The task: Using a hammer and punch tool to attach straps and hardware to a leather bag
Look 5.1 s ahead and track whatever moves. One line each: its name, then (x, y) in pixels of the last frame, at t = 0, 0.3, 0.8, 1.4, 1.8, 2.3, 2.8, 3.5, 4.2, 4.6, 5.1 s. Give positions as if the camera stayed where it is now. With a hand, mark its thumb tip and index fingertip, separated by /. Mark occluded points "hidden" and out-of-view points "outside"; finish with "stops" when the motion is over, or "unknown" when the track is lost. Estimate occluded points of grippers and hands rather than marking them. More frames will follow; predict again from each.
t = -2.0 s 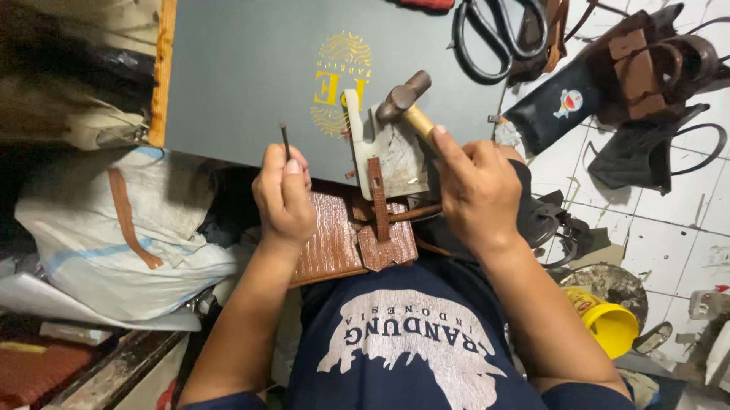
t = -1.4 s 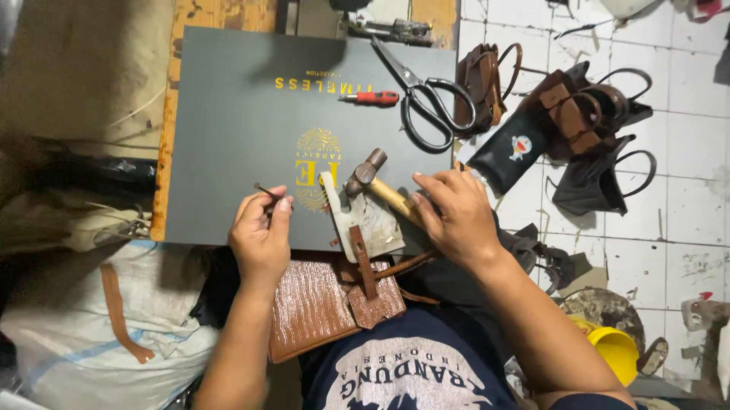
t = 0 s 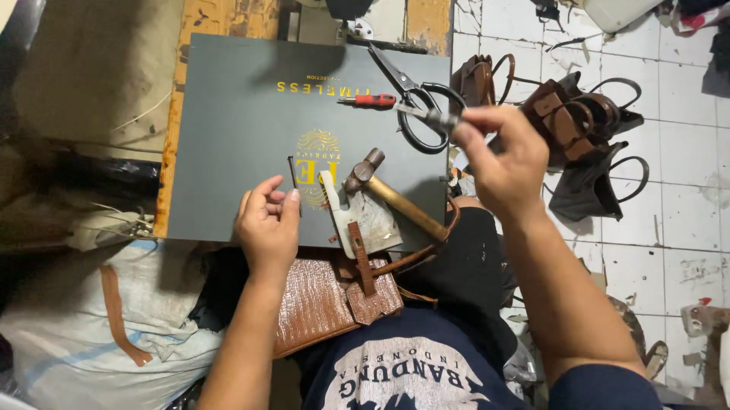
thick steel hole punch: (436, 117) (377, 262) (290, 244) (270, 243) (279, 237) (304, 234) (342, 244) (318, 228) (332, 227) stops
red-handled screwdriver: (372, 101) (372, 101) (364, 102) (332, 92) (322, 117) stops
left hand: (292, 193)/(278, 179) (368, 256)/(378, 240) (287, 258)/(301, 237) (286, 247)/(281, 237) (299, 241)/(297, 230) (320, 242)/(324, 233) (352, 250)/(337, 248) (334, 239)/(335, 228) (341, 232)/(342, 221) (343, 233)/(342, 222) (345, 235)/(343, 227)
right hand: (458, 124)/(463, 114) (382, 278)/(382, 267) (378, 105)/(379, 95) (353, 109)/(348, 73) (401, 200)/(400, 183) (357, 281)/(361, 263) (363, 285)/(363, 259) (360, 284)/(353, 257) stops

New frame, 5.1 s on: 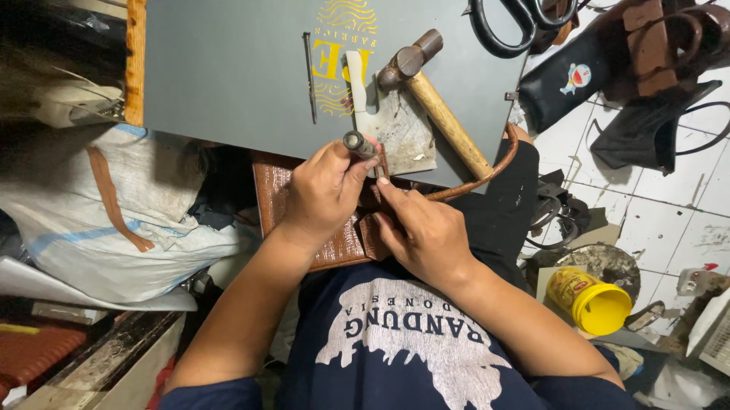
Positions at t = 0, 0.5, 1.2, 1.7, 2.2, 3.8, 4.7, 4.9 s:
wooden-handled hammer: (433, 104) (433, 104) (432, 95) (453, 200) (452, 196) (449, 193) (464, 185) (544, 207)
thick steel hole punch: (360, 146) (364, 151) (373, 158) hidden hidden hidden (390, 156) (391, 159)
left hand: (372, 156)/(372, 146) (373, 157)/(374, 151) (380, 162)/(373, 158) (383, 167)/(384, 155) (363, 167)/(382, 159) (365, 165)/(379, 159) (382, 163)/(382, 156) (382, 164)/(381, 152)
right hand: (380, 213)/(377, 183) (381, 215)/(377, 184) (444, 127)/(456, 106) (472, 231)/(483, 190) (466, 229)/(474, 189) (470, 232)/(476, 189) (475, 232)/(491, 190) (531, 251)/(548, 219)

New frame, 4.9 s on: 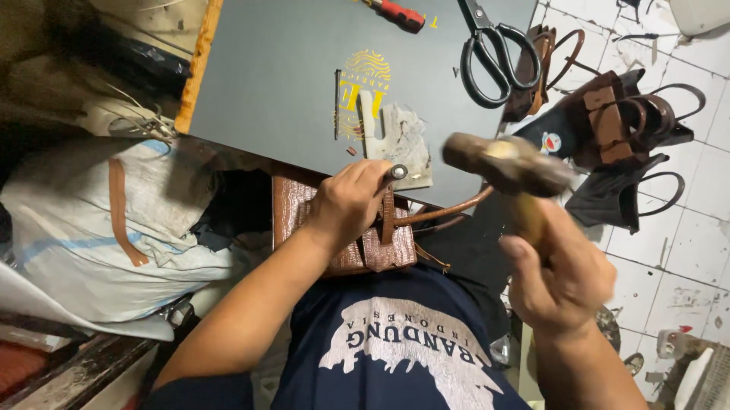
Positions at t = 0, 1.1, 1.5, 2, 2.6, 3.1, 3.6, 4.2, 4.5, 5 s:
wooden-handled hammer: (520, 199) (446, 116) stops
thick steel hole punch: (396, 173) (391, 170) (385, 161) (377, 150) (390, 171) (417, 170) (448, 168) (348, 205) (365, 183) (356, 199)
brown crocodile-pattern leather bag: (351, 248) (350, 242) (352, 245) (351, 245) (356, 246) (355, 242) (349, 241) (348, 238) (343, 238) (336, 229)
left hand: (388, 178)/(388, 166) (395, 177)/(391, 167) (393, 171)/(380, 165) (387, 166)/(378, 158) (387, 178)/(380, 178) (383, 183)/(375, 186) (389, 211)/(380, 157) (351, 226)/(351, 226) (379, 218)/(364, 212) (375, 225)/(357, 224)
right hand: (511, 236)/(523, 211) (388, 197)/(391, 184) (392, 196)/(392, 186) (392, 200)/(390, 185) (391, 177)/(405, 168) (392, 183)/(394, 181) (460, 174)/(465, 162) (397, 233)/(405, 221) (377, 234)/(390, 219) (374, 247)/(383, 234)

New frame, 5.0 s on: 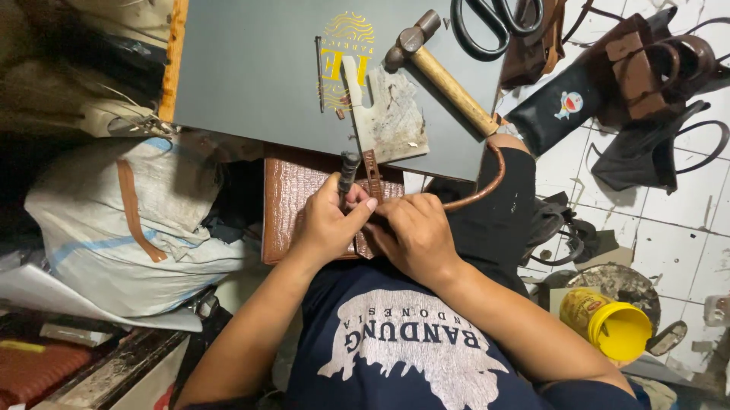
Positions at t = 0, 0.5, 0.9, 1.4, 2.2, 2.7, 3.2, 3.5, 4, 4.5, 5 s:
thick steel hole punch: (348, 177) (337, 167) (335, 143) (334, 160) (370, 140) (358, 110) (344, 129) (241, 127) (219, 178) (186, 142) (345, 132)
brown crocodile-pattern leather bag: (333, 211) (327, 218) (321, 210) (322, 216) (321, 290) (314, 243) (325, 224) (333, 231) (321, 233) (320, 220) (318, 222)
left hand: (371, 202)/(352, 202) (370, 199)/(351, 197) (368, 177)/(350, 173) (364, 185)/(347, 186) (379, 189)/(363, 188) (364, 157)/(355, 149) (336, 142)/(326, 155) (275, 156)/(263, 159) (256, 192)/(250, 195) (225, 160)/(216, 163) (354, 144)/(361, 142)
right hand: (371, 225)/(377, 210) (369, 226)/(377, 209) (364, 202)/(372, 185) (358, 266)/(374, 192) (375, 280)/(405, 244) (357, 227)/(361, 169) (385, 218)/(383, 176) (396, 233)/(393, 174) (387, 259)/(377, 185) (375, 246)/(372, 178) (373, 240)/(372, 168)

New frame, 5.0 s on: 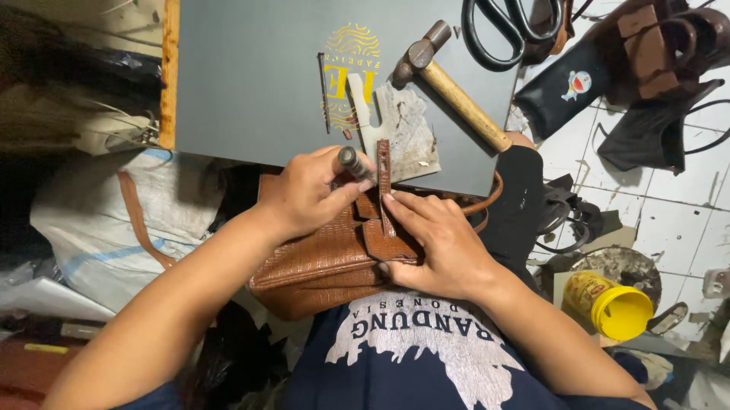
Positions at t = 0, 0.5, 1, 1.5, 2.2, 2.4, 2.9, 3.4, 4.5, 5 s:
wooden-handled hammer: (447, 88) (447, 88) (447, 88) (447, 88) (447, 88) (447, 88) (447, 88) (446, 86) (568, 222) (465, 203)
thick steel hole punch: (355, 164) (365, 157) (364, 162) (363, 162) (363, 163) (364, 163) (370, 170) (377, 177) (393, 176) (390, 174)
brown crocodile-pattern leather bag: (331, 253) (336, 251) (338, 250) (337, 250) (338, 250) (339, 250) (340, 253) (346, 257) stops
left hand: (365, 176)/(372, 173) (373, 167)/(383, 164) (372, 169)/(383, 164) (373, 168)/(382, 164) (373, 168)/(383, 162) (373, 171)/(382, 164) (376, 176)/(384, 169) (380, 178)/(386, 173) (374, 181)/(392, 173) (372, 181)/(390, 173)
right hand: (387, 267)/(383, 195) (391, 265)/(385, 196) (390, 265)/(385, 198) (393, 266)/(386, 198) (394, 265)/(386, 197) (395, 265)/(387, 197) (395, 267)/(386, 198) (455, 136)/(479, 96) (532, 260)/(556, 235) (478, 246)/(492, 208)

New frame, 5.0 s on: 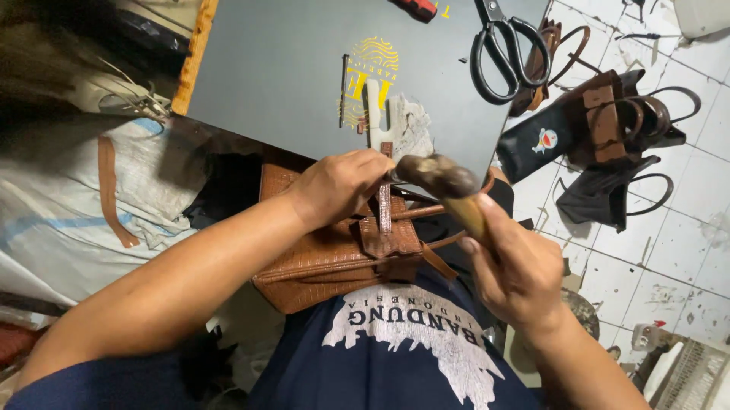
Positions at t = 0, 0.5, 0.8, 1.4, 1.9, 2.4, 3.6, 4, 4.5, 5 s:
wooden-handled hammer: (461, 205) (447, 202) (461, 206) (443, 203) (597, 280) (477, 179) (473, 116) stops
left hand: (375, 180)/(393, 174) (378, 183)/(392, 177) (383, 179)/(390, 178) (373, 181)/(392, 173) (368, 181)/(391, 176) (385, 177)/(390, 177) (380, 186)/(372, 182) (382, 188)/(375, 182) (382, 188)/(380, 181) (383, 185)/(384, 175)
right hand: (468, 243)/(487, 207) (461, 243)/(471, 208) (475, 248)/(490, 212) (463, 240)/(473, 204) (524, 270)/(543, 266) (487, 225)/(504, 190) (406, 181)/(383, 163) (405, 184)/(390, 173) (391, 196)/(395, 191) (415, 189)/(415, 180)

